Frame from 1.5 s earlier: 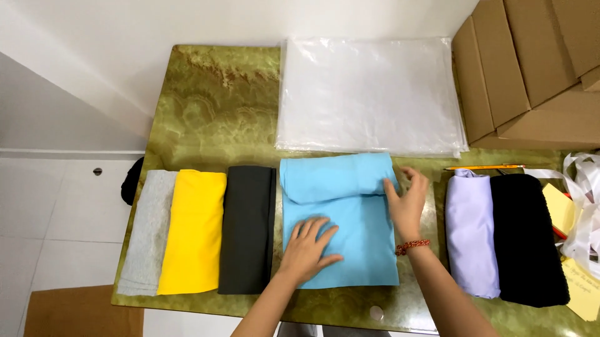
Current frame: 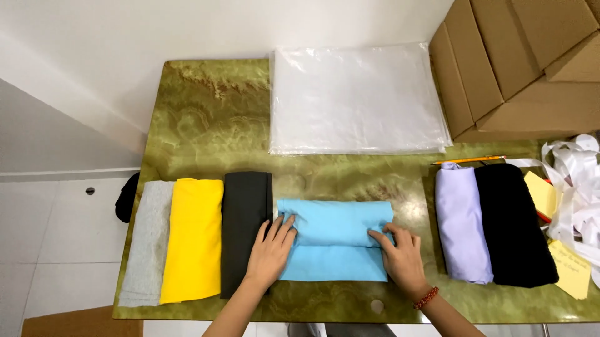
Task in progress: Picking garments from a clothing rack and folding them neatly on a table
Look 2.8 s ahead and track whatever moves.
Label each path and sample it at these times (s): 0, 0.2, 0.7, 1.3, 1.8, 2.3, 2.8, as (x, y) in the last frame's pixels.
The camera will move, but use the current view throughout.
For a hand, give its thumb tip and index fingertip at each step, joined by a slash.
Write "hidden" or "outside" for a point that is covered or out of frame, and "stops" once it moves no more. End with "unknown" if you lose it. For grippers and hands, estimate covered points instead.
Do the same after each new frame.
light blue garment: (335, 239) (334, 240) (340, 240) (348, 252) (343, 247) (301, 245) (234, 241)
left hand: (284, 241)/(292, 232) (287, 239)/(287, 232) (307, 242)/(314, 210) (339, 269)/(340, 250) (341, 256)/(318, 230) (299, 243)/(283, 227) (228, 239)/(210, 231)
right hand: (387, 245)/(373, 231) (388, 235)/(381, 232) (375, 237)/(379, 217) (387, 244)/(382, 230) (374, 235)/(401, 222) (306, 252)/(322, 226) (238, 247)/(256, 222)

